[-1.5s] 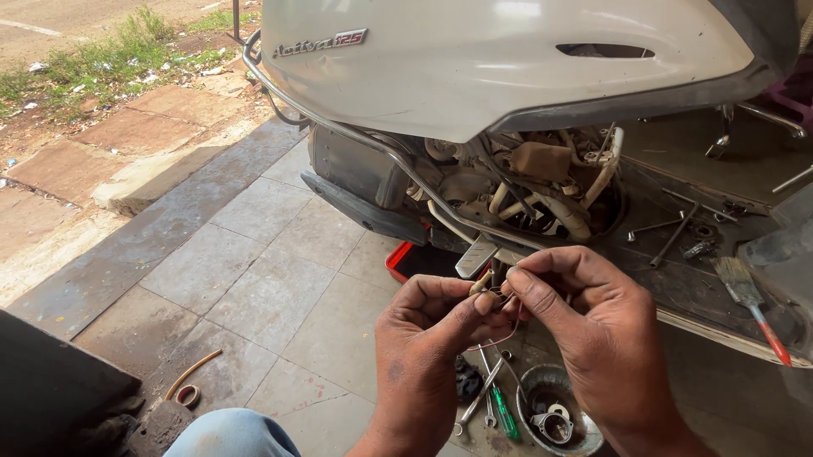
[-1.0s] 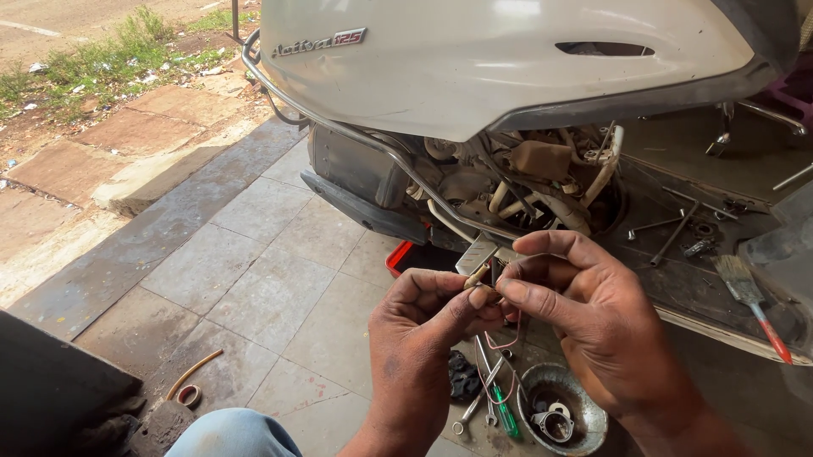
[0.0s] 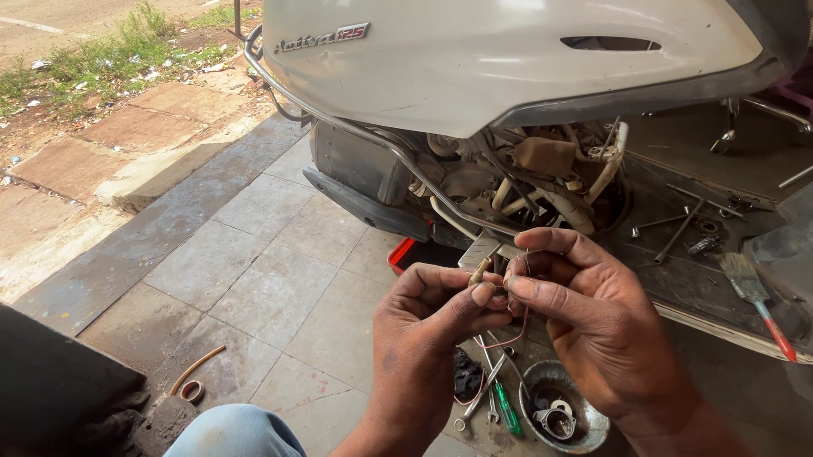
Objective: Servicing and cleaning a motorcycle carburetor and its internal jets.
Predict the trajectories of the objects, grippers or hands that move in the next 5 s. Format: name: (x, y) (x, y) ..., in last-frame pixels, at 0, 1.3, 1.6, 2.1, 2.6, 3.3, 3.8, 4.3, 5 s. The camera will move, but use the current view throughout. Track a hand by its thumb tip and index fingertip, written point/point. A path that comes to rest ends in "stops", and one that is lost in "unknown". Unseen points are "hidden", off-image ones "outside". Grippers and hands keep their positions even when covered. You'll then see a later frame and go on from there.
thin pink wire with frayed copper strands: (521, 333) (493, 331) (475, 335) (471, 356) (480, 354) (486, 343) stops
left hand: (479, 285)/(474, 279) (472, 284)/(464, 277) (470, 284)/(463, 276) (477, 290)/(466, 277) (477, 293)/(467, 282) (477, 293)/(465, 281) (473, 288)/(463, 279) (463, 282)/(455, 273) (463, 280)/(455, 271)
right hand: (537, 278)/(523, 241) (509, 314)/(503, 281) (513, 298)/(503, 283) (514, 317)/(502, 293) (499, 319)/(497, 299) (491, 321)/(499, 287) (487, 317)/(496, 296) (508, 302)/(508, 281) (506, 298)/(498, 286)

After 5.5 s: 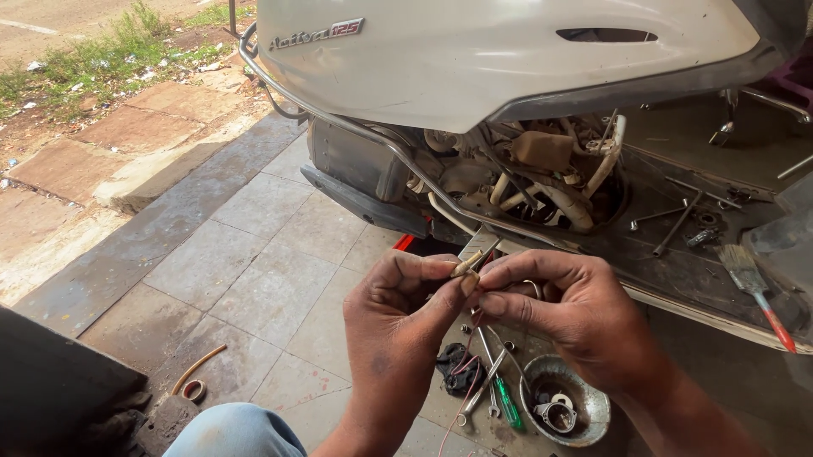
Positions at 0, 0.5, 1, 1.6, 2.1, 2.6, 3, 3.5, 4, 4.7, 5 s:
small brass carburetor jet: (467, 263) (445, 249) (426, 247) hidden hidden hidden hidden hidden hidden hidden hidden
thin pink wire with frayed copper strands: (469, 345) (477, 344) (486, 341) (490, 346) (495, 342) (497, 355) (484, 354) (479, 353) (494, 362) (457, 339) (478, 324)
left hand: (463, 281)/(448, 273) (443, 267)/(434, 259) (419, 255)/(428, 249) (492, 289)/(488, 277) (463, 274)/(454, 254) (483, 300)/(486, 295) (484, 297)/(485, 289) (464, 276)/(462, 266) (485, 303)/(482, 297) (466, 293)/(465, 287) (438, 285)/(446, 269)
right hand: (494, 304)/(480, 288) (500, 295)/(493, 290) (503, 292)/(497, 287) (507, 291)/(495, 285) (509, 293)/(502, 286) (509, 306)/(502, 301) (509, 307)/(503, 301) (517, 304)/(513, 299) (505, 307)/(496, 298) (496, 292)/(485, 291) (519, 275)/(503, 276)

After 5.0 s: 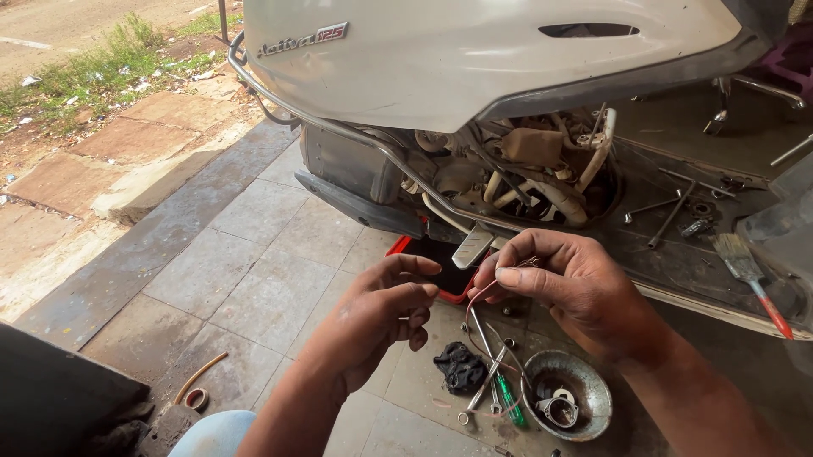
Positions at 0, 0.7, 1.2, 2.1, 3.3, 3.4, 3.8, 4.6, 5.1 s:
small brass carburetor jet: hidden (451, 290) (469, 302) (473, 307) (475, 311) (476, 312) (479, 316) (478, 315) (484, 321)
thin pink wire with frayed copper strands: (470, 324) (526, 322) (548, 329) (578, 347) (579, 347) (579, 347) (580, 348) (540, 333) (537, 338)
left hand: (430, 287)/(438, 270) (471, 303)/(471, 286) (478, 331)/(496, 251) (490, 340)/(499, 255) (495, 338)/(501, 257) (495, 340)/(502, 259) (496, 337)/(510, 263) (497, 332)/(508, 260) (507, 338)/(518, 264)
right hand: (508, 274)/(493, 275) (571, 270)/(556, 273) (589, 300)/(580, 287) (555, 361)/(550, 328) (550, 363)/(546, 334) (550, 362)/(545, 333) (544, 358)/(543, 331) (541, 351)/(531, 317) (539, 357)/(536, 330)

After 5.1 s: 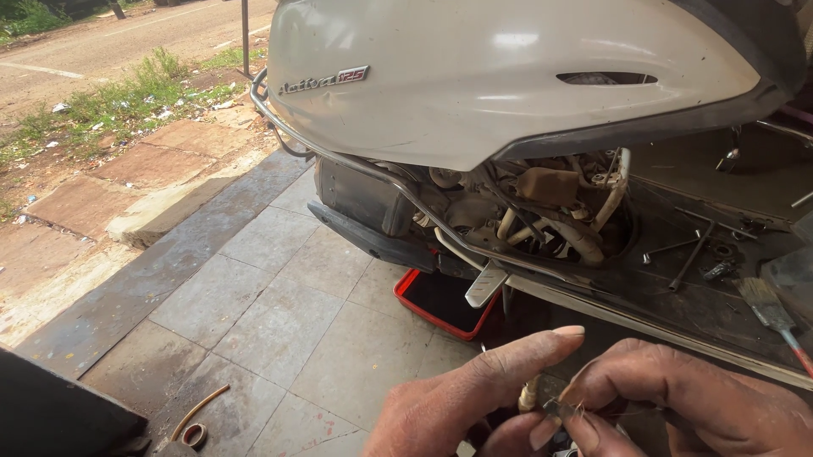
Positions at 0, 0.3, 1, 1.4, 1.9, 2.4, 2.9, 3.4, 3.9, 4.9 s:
small brass carburetor jet: (528, 395) (535, 399) (534, 401) (533, 397) (529, 389) (531, 391) (532, 395) (537, 401) (540, 405) (543, 405)
thin pink wire with frayed copper strands: (579, 409) (578, 404) (582, 405) (588, 403) (594, 403) (594, 400) (591, 403) (589, 407) (589, 408) (595, 389)
left hand: (555, 416)/(564, 333) (561, 418)/(568, 337) (557, 436)/(567, 344) (560, 433)/(563, 339) (551, 424)/(557, 337) (555, 431)/(557, 338) (558, 434)/(562, 339) (560, 437)/(564, 344) (569, 448)/(570, 347) (561, 439)/(557, 345)
right hand: (582, 430)/(579, 400) (583, 428)/(581, 396) (587, 428)/(585, 403) (597, 422)/(591, 397) (596, 419)/(600, 399) (599, 423)/(594, 394) (597, 422)/(596, 394) (595, 425)/(588, 398) (591, 425)/(585, 397) (590, 407)/(576, 380)

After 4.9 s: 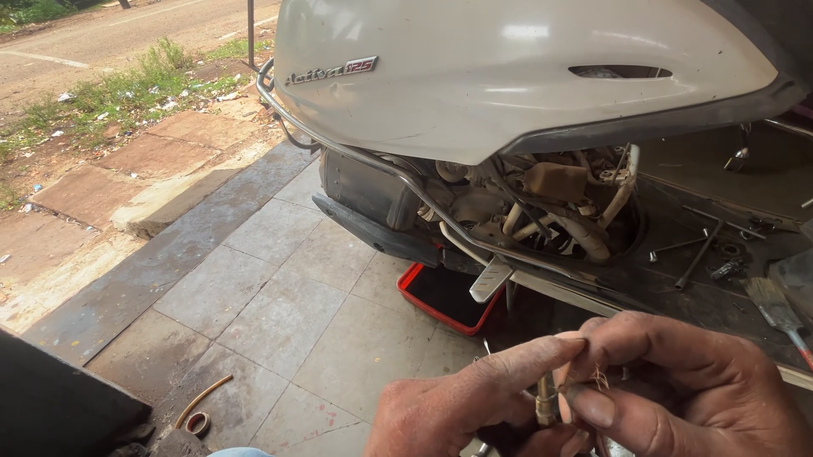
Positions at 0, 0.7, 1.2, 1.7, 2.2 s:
small brass carburetor jet: (546, 399) (539, 397) (527, 385) (507, 368) (493, 365)
thin pink wire with frayed copper strands: (598, 383) (608, 374) (611, 414) (607, 415) (606, 393)
left hand: (564, 432)/(561, 338) (565, 421)/(558, 331) (546, 410)/(543, 322) (522, 389)/(524, 306) (479, 384)/(488, 328)
right hand: (593, 401)/(579, 374) (599, 391)/(585, 370) (611, 380)/(597, 359) (602, 377)/(592, 354) (606, 358)/(590, 345)

